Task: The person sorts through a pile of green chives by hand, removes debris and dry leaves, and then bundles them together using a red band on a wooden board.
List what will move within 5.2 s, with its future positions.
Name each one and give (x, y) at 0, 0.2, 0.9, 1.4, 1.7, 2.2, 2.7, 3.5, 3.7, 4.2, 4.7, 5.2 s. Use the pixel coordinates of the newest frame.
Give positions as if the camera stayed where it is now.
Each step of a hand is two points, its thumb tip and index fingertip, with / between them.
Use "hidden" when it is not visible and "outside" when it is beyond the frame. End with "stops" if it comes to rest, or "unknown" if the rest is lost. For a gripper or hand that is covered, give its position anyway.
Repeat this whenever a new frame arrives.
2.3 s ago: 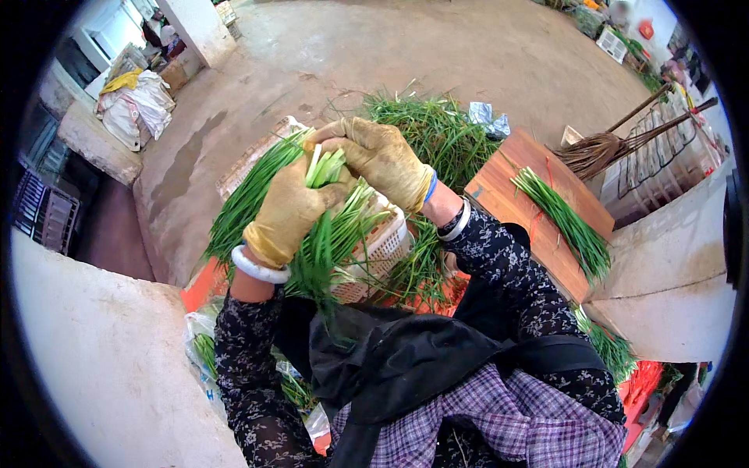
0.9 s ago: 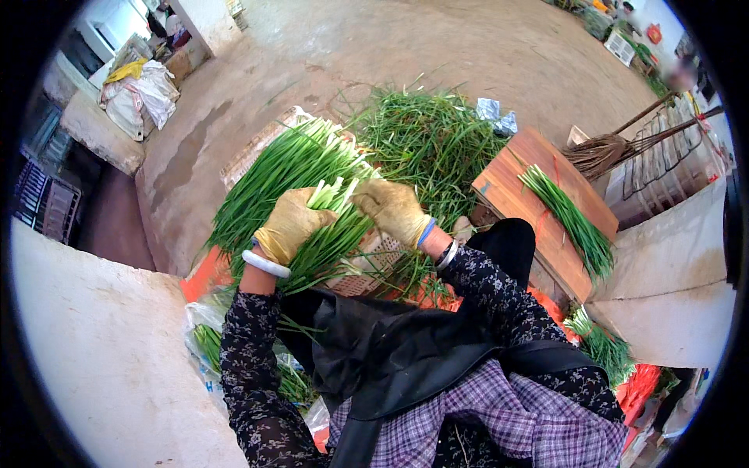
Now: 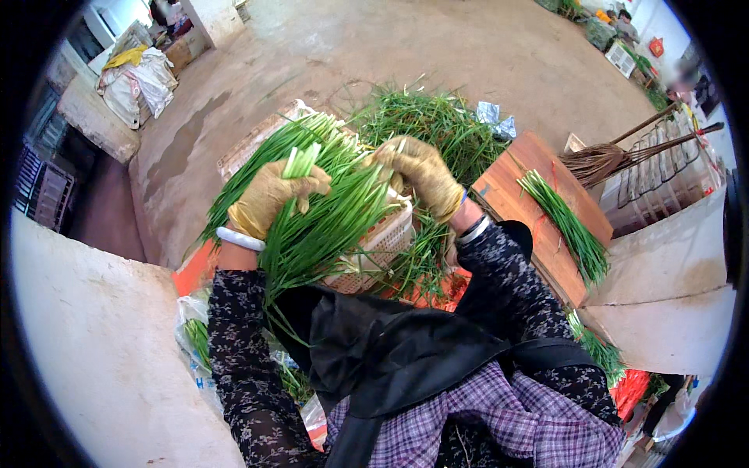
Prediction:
bunch of green chives: (290, 228) (317, 209) (353, 198) (393, 259) (320, 281) (326, 284) (338, 233) (326, 239) (313, 247) (316, 253) (306, 260) (394, 253)
left hand: (324, 188)/(328, 181) (354, 156)/(354, 139) (368, 123)/(373, 110) (392, 223)/(399, 219) (262, 240)/(271, 235) (298, 237)/(306, 237) (342, 181)/(335, 171) (320, 193)/(313, 172) (299, 196)/(293, 181) (311, 204)/(310, 198) (305, 206)/(303, 206) (408, 221)/(406, 208)
right hand: (379, 158)/(369, 164) (380, 133)/(380, 143) (395, 144)/(386, 144) (394, 217)/(377, 179) (399, 279)/(396, 263) (376, 179)/(367, 177) (349, 167)/(329, 153) (420, 153)/(408, 150) (452, 249)/(462, 243) (398, 214)/(398, 207) (395, 191)/(394, 190) (467, 98)/(465, 92)

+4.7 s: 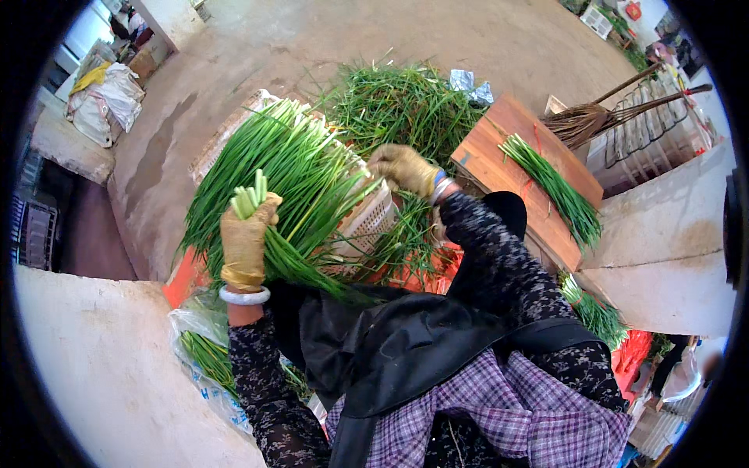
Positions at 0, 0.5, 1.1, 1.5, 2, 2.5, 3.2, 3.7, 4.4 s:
bunch of green chives: (284, 255) (375, 236) (395, 204) (392, 206) (387, 192) (413, 179) (430, 162) (376, 127) (425, 163)
left hand: (276, 198)/(274, 199) (386, 200)/(383, 187) (419, 151)/(419, 131) (403, 144)/(406, 127) (389, 124)/(392, 115) (409, 124)/(410, 103) (419, 79)/(424, 68) (363, 27)/(360, 23) (425, 75)/(428, 80)
right hand: (372, 170)/(370, 168) (435, 63)/(433, 57) (409, 115)/(401, 110) (398, 156)/(396, 147) (417, 191)/(415, 183) (436, 59)/(394, 48) (442, 119)/(431, 78) (439, 174)/(441, 155) (441, 142)/(432, 126)

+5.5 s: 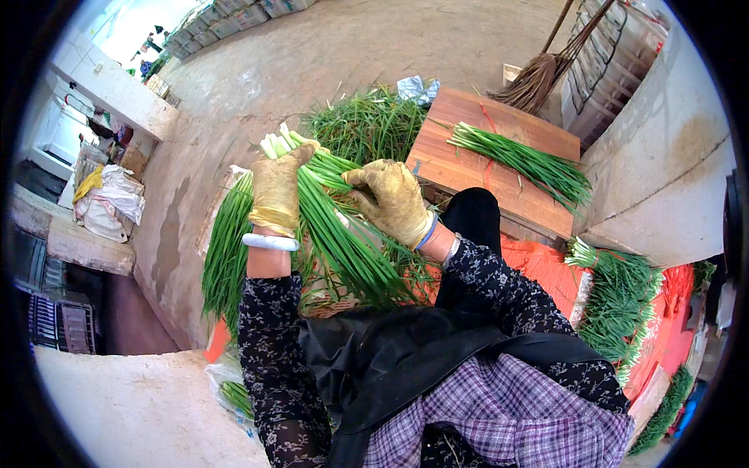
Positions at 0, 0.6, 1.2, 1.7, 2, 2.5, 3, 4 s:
bunch of green chives: (336, 216) (353, 215) (312, 190) (418, 85) (535, 112) (509, 155) (515, 158) (515, 158)
left hand: (311, 146)/(312, 141) (317, 150)/(327, 150) (274, 137)/(281, 132) (228, 62)/(250, 50) (259, 149)/(272, 139) (367, 279)/(377, 279) (302, 248)/(285, 236) (270, 246)/(267, 243)
right hand: (353, 198)/(351, 179) (352, 198)/(353, 182) (401, 232)/(410, 225) (349, 128)/(345, 76) (513, 110)/(511, 104) (508, 150)/(513, 131) (319, 212)/(304, 192) (263, 228)/(261, 219)

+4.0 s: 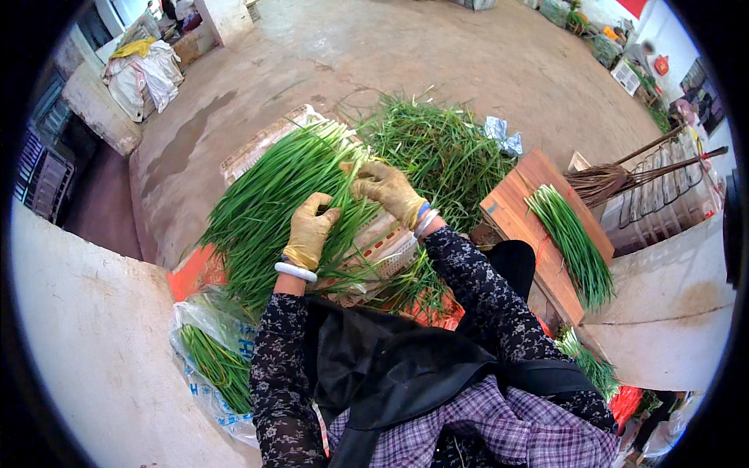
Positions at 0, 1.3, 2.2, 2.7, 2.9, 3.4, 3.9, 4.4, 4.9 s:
bunch of green chives: hidden hidden hidden hidden hidden hidden hidden (378, 235) (288, 224)
left hand: (339, 210)/(335, 205) (341, 199)/(341, 197) (344, 213)/(346, 215) (352, 218)/(350, 215) (356, 219)/(354, 214) (354, 206)/(355, 204) (353, 203)/(363, 211) (376, 214)/(376, 209) (277, 114)/(283, 103)
right hand: (350, 189)/(346, 178) (359, 189)/(361, 185) (365, 192)/(368, 190) (393, 184)/(395, 172) (377, 191)/(375, 185) (367, 224)/(376, 219) (395, 198)/(388, 179) (403, 230)/(398, 213) (325, 330)/(305, 306)

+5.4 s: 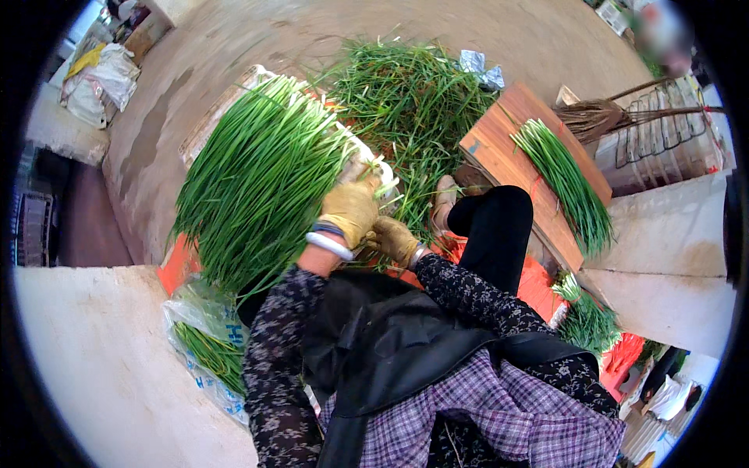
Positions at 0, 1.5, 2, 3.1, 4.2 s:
bunch of green chives: (334, 228) (167, 274) (204, 252) (257, 204) (253, 202)
left hand: (366, 196)/(367, 181) (142, 208)/(161, 200) (196, 180)/(207, 175) (295, 149)/(288, 128) (284, 164)/(276, 148)
right hand: (371, 223)/(363, 225) (342, 121)/(338, 109) (344, 121)/(347, 114) (297, 129)/(288, 121) (307, 144)/(301, 136)

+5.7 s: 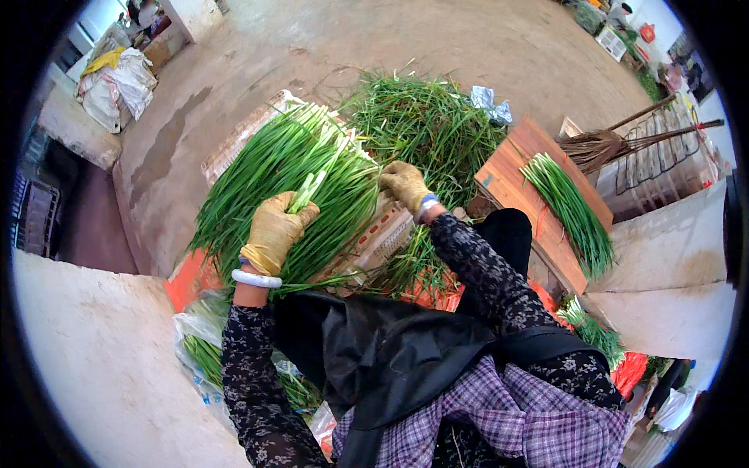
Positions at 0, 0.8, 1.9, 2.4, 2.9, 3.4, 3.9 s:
bunch of green chives: (287, 234) (310, 225) (359, 269) (437, 205) (355, 275) (348, 276) (403, 227)
left hand: (320, 204)/(312, 205) (335, 191)/(332, 169) (335, 218)/(339, 218) (507, 167)/(493, 139) (319, 223)/(321, 205) (331, 233)/(342, 227) (420, 170)/(401, 144)
right hand: (383, 179)/(383, 177) (340, 161)/(330, 147) (396, 141)/(394, 141) (510, 150)/(476, 127) (360, 158)/(365, 170) (361, 116)/(359, 118) (415, 144)/(408, 129)

